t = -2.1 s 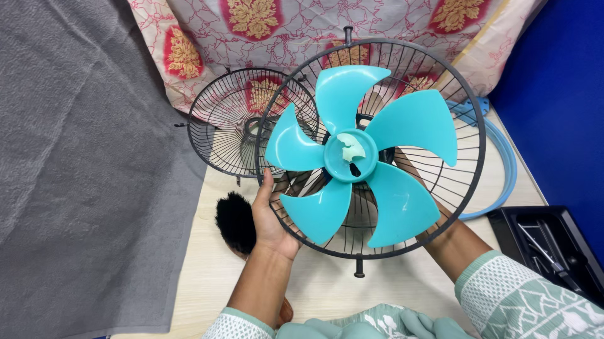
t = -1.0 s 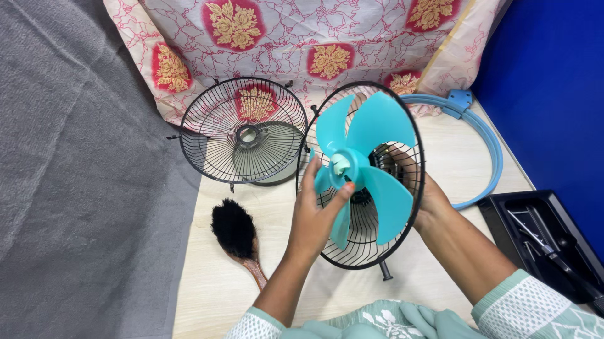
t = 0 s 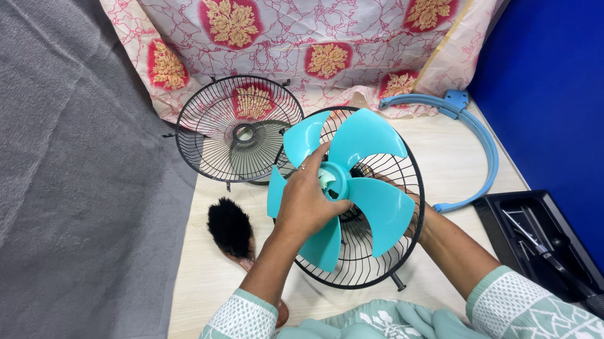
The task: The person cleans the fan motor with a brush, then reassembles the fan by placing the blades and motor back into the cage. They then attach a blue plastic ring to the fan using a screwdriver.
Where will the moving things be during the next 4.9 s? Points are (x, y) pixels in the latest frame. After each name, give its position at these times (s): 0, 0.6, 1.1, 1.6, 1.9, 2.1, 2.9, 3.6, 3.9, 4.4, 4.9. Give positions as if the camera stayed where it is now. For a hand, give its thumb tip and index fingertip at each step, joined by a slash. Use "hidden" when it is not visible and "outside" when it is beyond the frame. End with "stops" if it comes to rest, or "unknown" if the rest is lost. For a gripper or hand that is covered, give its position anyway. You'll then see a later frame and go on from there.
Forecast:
left hand: (350, 208)/(326, 142) (346, 203)/(312, 144) (302, 174)/(283, 160) (271, 193)/(283, 196) (283, 196)/(305, 194) (292, 198)/(308, 192) (293, 193)/(317, 180) (305, 192)/(340, 183) (327, 196)/(347, 181) (353, 201)/(356, 184) (347, 198)/(356, 185)
right hand: (367, 183)/(358, 178) (354, 216)/(352, 182) (350, 218)/(346, 187) (354, 213)/(350, 188) (356, 210)/(352, 187) (359, 209)/(355, 187) (355, 204)/(354, 183) (354, 205)/(354, 187) (353, 208)/(352, 191) (351, 209)/(349, 193) (354, 205)/(352, 191)

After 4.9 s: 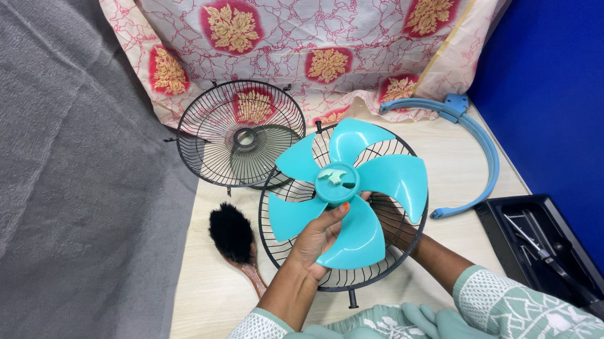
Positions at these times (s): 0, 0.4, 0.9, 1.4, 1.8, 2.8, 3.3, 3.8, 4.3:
fan assembly with turquoise blades, black cage and motor: (341, 196) (340, 196) (338, 193) (332, 197) (351, 171) (312, 206) (315, 201) stops
left hand: (347, 206)/(355, 192) (349, 208)/(353, 190) (344, 197)/(357, 189) (326, 194)/(341, 185) (324, 198)/(358, 201) (253, 200)/(294, 192) (256, 193)/(301, 185) stops
right hand: (352, 212)/(351, 198) (352, 211)/(350, 198) (348, 213)/(345, 200) (345, 211)/(343, 195) (383, 196)/(376, 146) (351, 190)/(313, 165) (354, 200)/(342, 155) (362, 187)/(352, 178) (361, 188)/(354, 177)

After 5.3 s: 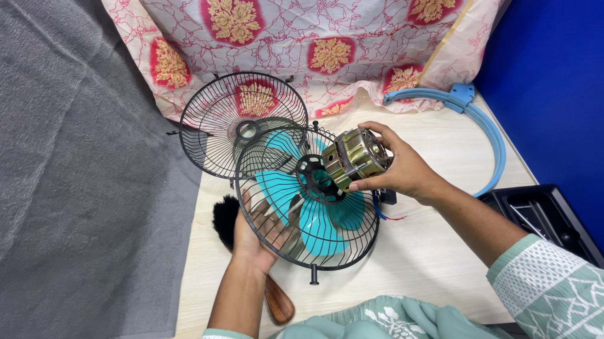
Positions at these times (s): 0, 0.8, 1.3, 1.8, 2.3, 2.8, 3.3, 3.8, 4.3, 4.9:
fan assembly with turquoise blades, black cage and motor: (313, 191) (313, 194) (314, 193) (315, 193) (315, 193) (316, 192) (318, 194) (330, 199) (339, 199) (339, 199)
left hand: (244, 193)/(271, 201) (333, 193)/(329, 187) (331, 190)/(335, 190) (332, 187)/(324, 176) (337, 184)/(333, 181) (348, 181)/(343, 180) (356, 217)/(332, 128) (361, 197)/(318, 139) (360, 193)/(312, 148) (360, 193)/(311, 148)
right hand: (355, 191)/(360, 125) (352, 195)/(357, 127) (352, 197)/(356, 130) (353, 196)/(358, 128) (352, 196)/(357, 128) (352, 194)/(359, 127) (353, 194)/(354, 128) (363, 196)/(370, 147) (369, 183)/(372, 174) (366, 176)/(369, 170)

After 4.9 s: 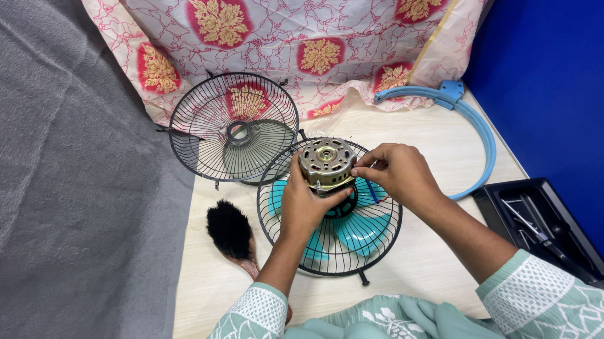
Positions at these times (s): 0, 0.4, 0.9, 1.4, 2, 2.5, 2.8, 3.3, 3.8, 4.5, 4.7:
left hand: (351, 193)/(300, 150) (351, 193)/(300, 150) (350, 193)/(300, 152) (352, 195)/(300, 151) (351, 196)/(300, 151) (349, 206)/(303, 155) (347, 211)/(304, 156) (310, 218)/(283, 176) (284, 203)/(245, 191) (306, 193)/(258, 181) (304, 189)/(257, 178)
right hand: (356, 176)/(359, 169) (355, 175)/(358, 171) (356, 176)/(361, 171) (357, 176)/(361, 169) (355, 176)/(357, 170) (360, 181)/(362, 174) (353, 216)/(354, 148) (350, 206)/(364, 152) (389, 189)/(391, 180) (369, 185)/(387, 169) (369, 189)/(385, 177)

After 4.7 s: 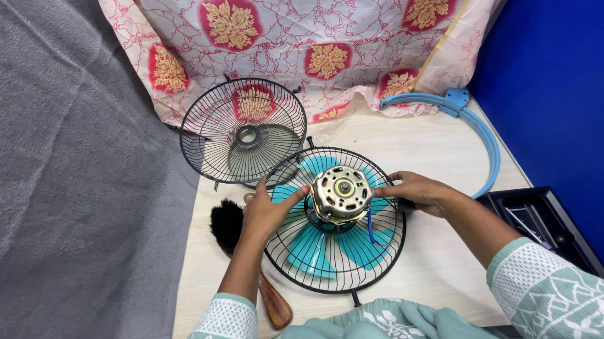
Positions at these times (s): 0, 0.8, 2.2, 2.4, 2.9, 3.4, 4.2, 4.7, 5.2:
fan assembly with turquoise blades, black cage and motor: (336, 214) (350, 158) (342, 183) (342, 191) (349, 198) (347, 199) (352, 191) (356, 172) (273, 112)
left hand: (308, 191)/(261, 179) (335, 193)/(255, 114) (323, 226)/(262, 188) (321, 236)/(262, 200) (259, 225)/(272, 211) (273, 203)/(297, 210) (287, 224)/(305, 214) (285, 213)/(278, 220) (210, 166)/(206, 176)
right hand: (373, 194)/(389, 182) (387, 166)/(416, 110) (379, 194)/(417, 157) (387, 213)/(414, 171) (443, 197)/(426, 174) (430, 178)/(390, 204) (430, 205)/(389, 197) (442, 184)/(405, 180) (361, 106)/(323, 107)

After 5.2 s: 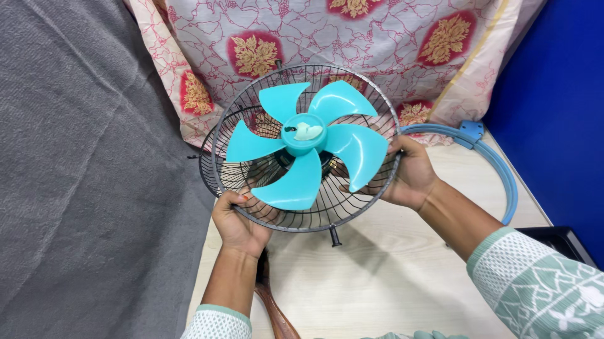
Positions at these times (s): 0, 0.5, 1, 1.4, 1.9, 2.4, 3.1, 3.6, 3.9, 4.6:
fan assembly with turquoise blades, black cage and motor: (305, 146) (263, 145) (258, 155) (261, 156) (271, 162) stops
curved blue plastic ring: (492, 157) (492, 157) (492, 157) (492, 157) (492, 157) (492, 157) (492, 157) (492, 157) (493, 157) (448, 166)
left hand: (242, 193)/(238, 203) (208, 183)/(228, 168) (208, 186)/(229, 170) (202, 173)/(219, 170) (211, 180)/(220, 179) (206, 178)/(195, 175) (403, 236)/(410, 219) (412, 265)/(413, 243) (406, 264)/(404, 244) (284, 200)/(290, 215)
right hand: (389, 145)/(351, 143) (325, 135)/(294, 139) (314, 139)/(289, 146) (309, 132)/(297, 143) (326, 154)/(320, 162) (349, 154)/(338, 168) (438, 232)/(453, 219) (447, 248)/(454, 243) (451, 244)/(456, 237) (429, 269)/(433, 260)

